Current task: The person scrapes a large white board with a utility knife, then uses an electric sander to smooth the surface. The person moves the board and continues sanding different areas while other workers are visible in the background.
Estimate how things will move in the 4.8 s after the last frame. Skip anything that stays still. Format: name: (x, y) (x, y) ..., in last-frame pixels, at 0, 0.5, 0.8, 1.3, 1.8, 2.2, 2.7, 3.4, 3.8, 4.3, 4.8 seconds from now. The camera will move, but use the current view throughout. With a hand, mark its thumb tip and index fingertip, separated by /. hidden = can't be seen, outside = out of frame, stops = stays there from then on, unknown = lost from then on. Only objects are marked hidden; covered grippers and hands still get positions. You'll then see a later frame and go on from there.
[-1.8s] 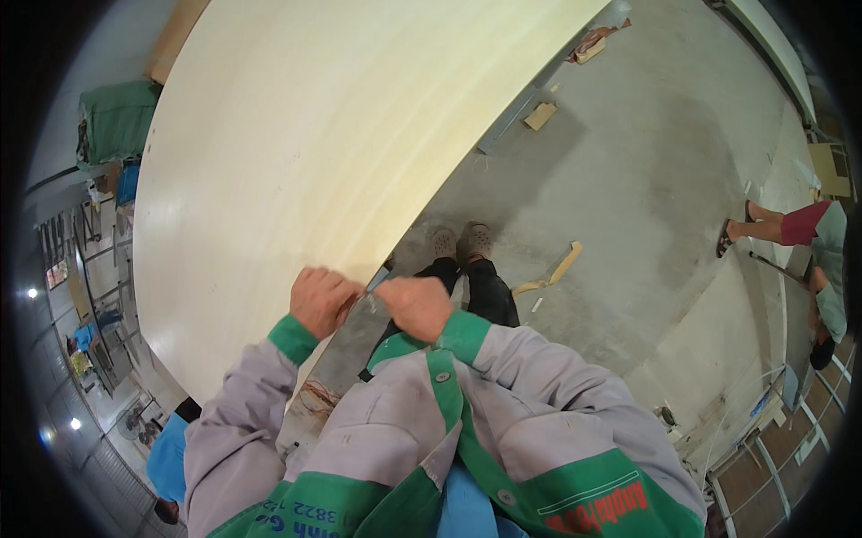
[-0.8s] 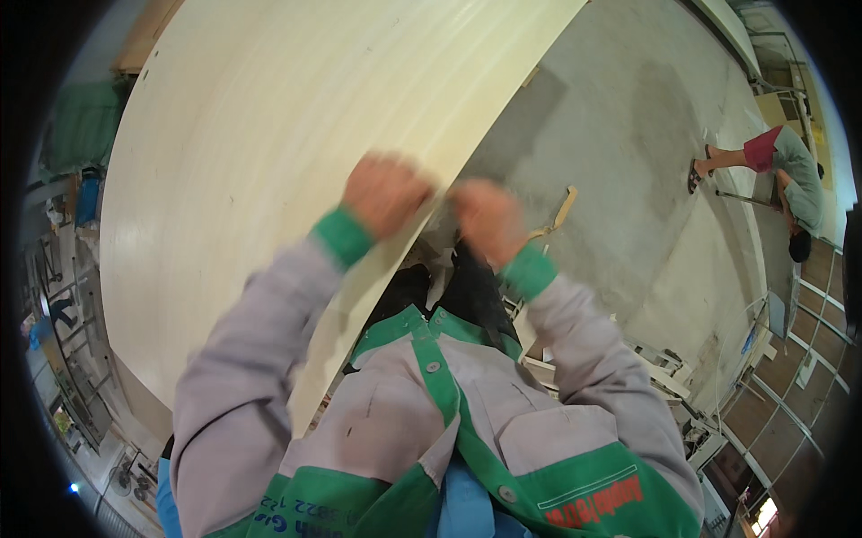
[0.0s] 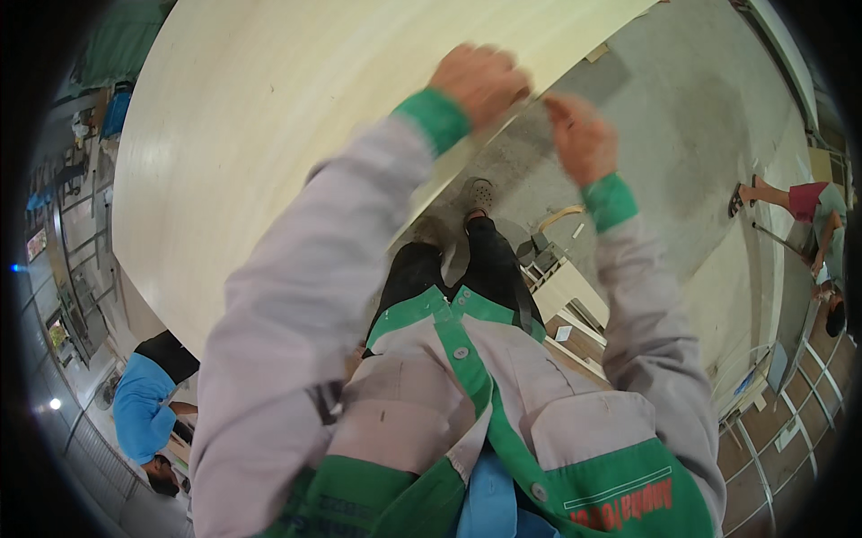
utility knife blade: (536, 98) (360, 266) (312, 334) (327, 312) (426, 192) (308, 337) (298, 352) (290, 351) (263, 401) (262, 406) (255, 391)
left hand: (513, 100)/(514, 97) (346, 267)/(339, 264) (304, 335)/(301, 334) (319, 308)/(317, 306) (406, 191)/(406, 184) (297, 332)/(295, 329) (285, 352)/(287, 349) (279, 353)/(279, 351) (256, 397)/(256, 397) (256, 406)/(255, 405) (240, 391)/(252, 382)
right hand: (546, 112)/(541, 102) (374, 279)/(367, 273) (332, 335)/(328, 329) (346, 318)/(340, 311) (429, 203)/(429, 192) (316, 346)/(314, 342) (310, 362)/(308, 358) (300, 361)/(295, 354) (275, 404)/(271, 400) (272, 409)/(270, 407) (261, 399)/(263, 396)

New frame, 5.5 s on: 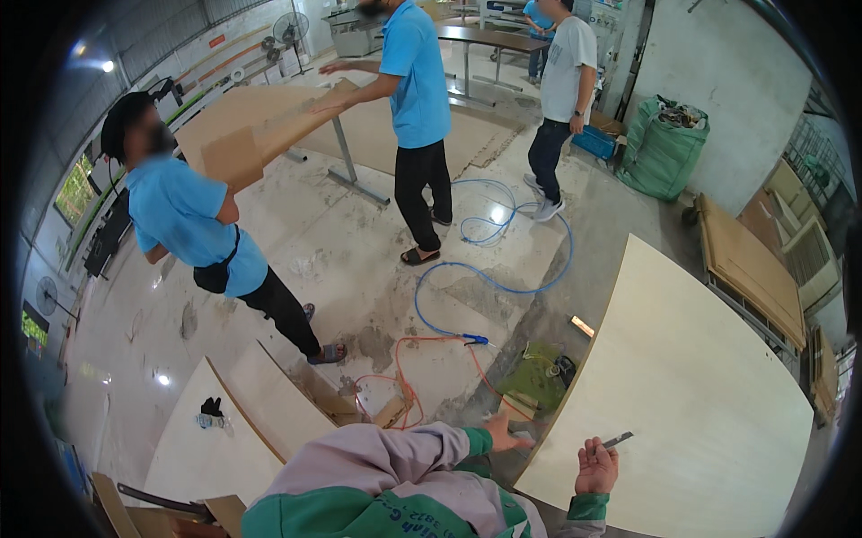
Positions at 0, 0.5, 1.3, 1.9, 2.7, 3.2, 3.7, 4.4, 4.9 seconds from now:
utility knife blade: (616, 441) (620, 454) (630, 455) (610, 512) (581, 476) (571, 485) (501, 504) (495, 492) (491, 501)
large white board: (694, 403) (694, 403) (694, 403) (694, 403) (674, 413) (646, 419) (626, 408) (617, 407) (617, 407)
left hand: (528, 433)/(510, 418) (532, 484)/(527, 474) (513, 482)/(515, 479) (525, 476)/(519, 475) (554, 424)/(546, 419) (590, 351)/(583, 357) (592, 351)/(585, 357) (535, 403)/(576, 410) (593, 324)/(623, 317)
right hand: (600, 446)/(605, 441) (615, 457)/(611, 457) (622, 460)/(622, 457) (603, 526)/(610, 516) (574, 483)/(574, 487) (565, 488)/(565, 493) (500, 492)/(504, 502) (487, 477)/(493, 488) (482, 490)/(489, 501)

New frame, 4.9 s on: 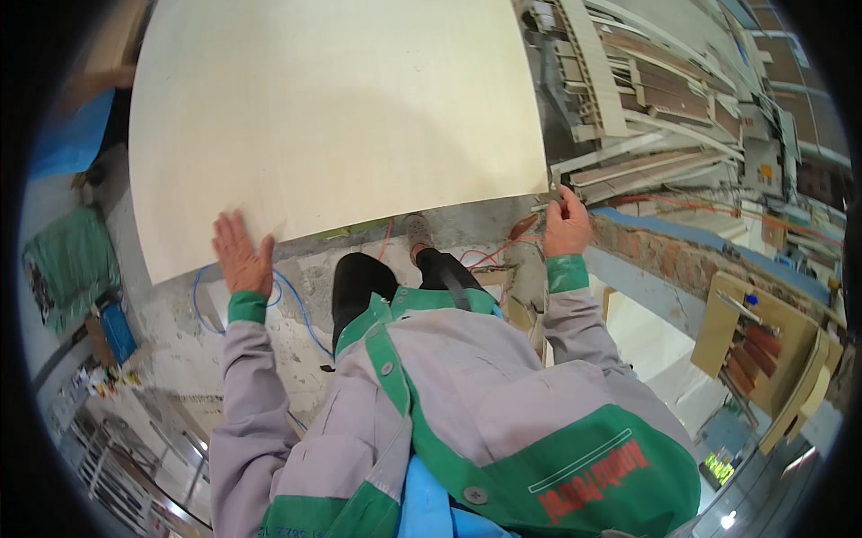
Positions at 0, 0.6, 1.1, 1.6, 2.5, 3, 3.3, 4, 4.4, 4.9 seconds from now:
utility knife blade: (558, 187) (486, 201) (320, 222) (520, 324) hidden hidden hidden hidden hidden hidden
large white board: (337, 94) (337, 94) (326, 78) outside (318, 28) (334, 117) (336, 135) (319, 21) (317, 1) hidden
left hand: (275, 235)/(236, 208) (244, 258)/(219, 223) (172, 257)/(183, 254) (175, 269)/(184, 257) (168, 223)/(176, 216) (155, 266)/(164, 263) (157, 271)/(168, 267) (183, 262)/(199, 254) (186, 271)/(200, 266) (141, 264)/(146, 265)
right hand: (553, 205)/(559, 188) (462, 220)/(476, 201) (304, 259)/(300, 246) (506, 325)/(505, 325) (790, 400)/(795, 400) (538, 301)/(543, 291) (443, 324)/(448, 317) (311, 300)/(324, 286) (156, 201)/(159, 188) (142, 215)/(151, 205)

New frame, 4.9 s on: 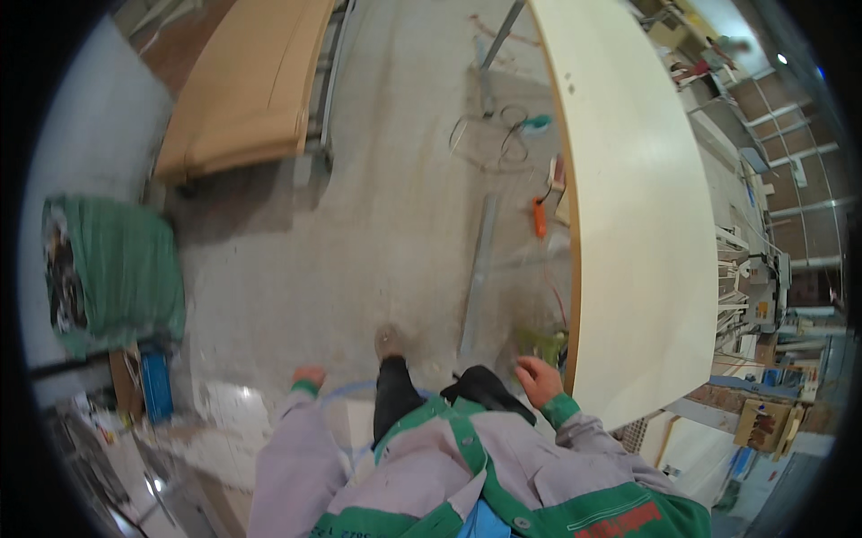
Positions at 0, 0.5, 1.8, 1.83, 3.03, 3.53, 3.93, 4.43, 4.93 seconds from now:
teal electric sander: (536, 125) (536, 125) (536, 125) (536, 125) (451, 57) (487, 26) (537, 132) (585, 283) (604, 361)
left hand: (325, 376)/(323, 376) (316, 299)/(312, 300) (421, 102)/(411, 99) (421, 102)/(412, 99) (411, 53)/(419, 73) (493, 10)/(496, 25) (567, 120)/(564, 140) (597, 270)/(619, 300) (626, 379)/(625, 381)
right hand: (519, 370)/(521, 360) (505, 228)/(505, 227) (504, 124)/(514, 134) (507, 129)/(519, 140) (464, 63)/(453, 69) (471, 23)/(483, 35) (501, 103)/(527, 136) (530, 253)/(549, 297) (587, 357)/(592, 386)

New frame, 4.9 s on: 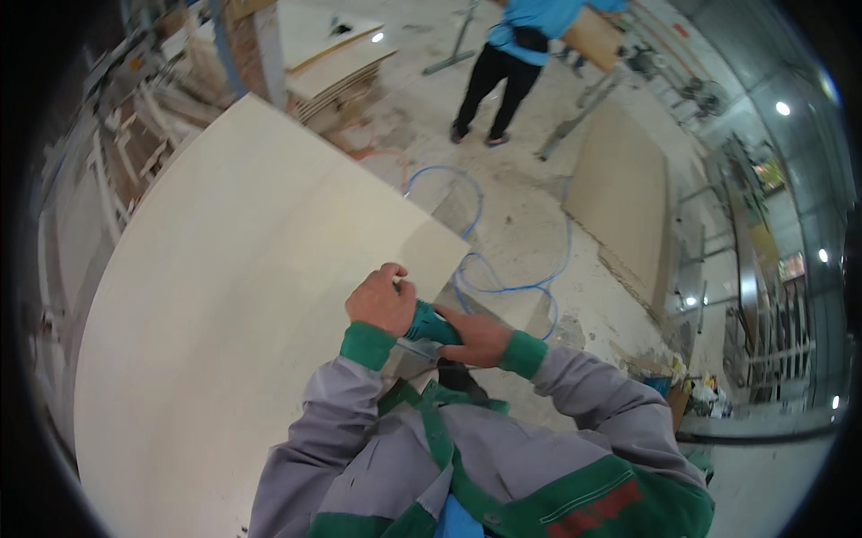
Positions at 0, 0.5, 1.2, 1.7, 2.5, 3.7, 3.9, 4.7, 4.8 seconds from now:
teal electric sander: (418, 324) (378, 177) (377, 174) (383, 207) (313, 154) (271, 116) (252, 106) (244, 153) (252, 146)
left hand: (406, 283)/(402, 276) (367, 142)/(358, 148) (356, 146)/(347, 159) (357, 172)/(348, 189) (284, 137)/(275, 146) (243, 104)/(238, 113) (229, 95)/(223, 105) (208, 143)/(210, 153) (218, 135)/(219, 144)
right hand: (444, 355)/(438, 305) (408, 198)/(405, 187) (416, 185)/(408, 176) (418, 215)/(407, 201) (347, 143)/(325, 133) (294, 104)/(270, 90) (276, 91)/(255, 85) (272, 121)/(239, 123) (279, 116)/(246, 116)

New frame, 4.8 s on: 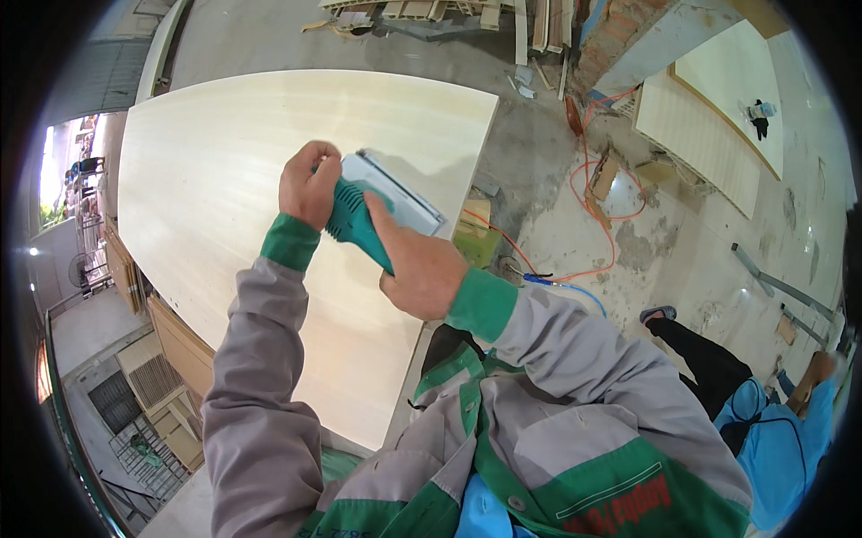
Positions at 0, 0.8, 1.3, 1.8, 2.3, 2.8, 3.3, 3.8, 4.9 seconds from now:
teal electric sander: (370, 210) (393, 147) (356, 330) (341, 434) (362, 333) (415, 105) (440, 161) (339, 340) (308, 351)
left hand: (336, 153)/(339, 155) (371, 84)/(371, 80) (315, 279)/(321, 272) (304, 417)/(307, 407) (333, 295)/(339, 285) (407, 34)/(404, 41) (409, 89)/(408, 81) (306, 296)/(309, 295) (279, 316)/(286, 313)
right hand: (391, 268)/(380, 187) (418, 200)/(413, 157) (376, 380)/(360, 321) (369, 459)/(346, 418) (382, 388)/(387, 320) (429, 161)/(448, 93) (454, 228)/(451, 166) (344, 398)/(356, 340) (325, 399)/(323, 353)

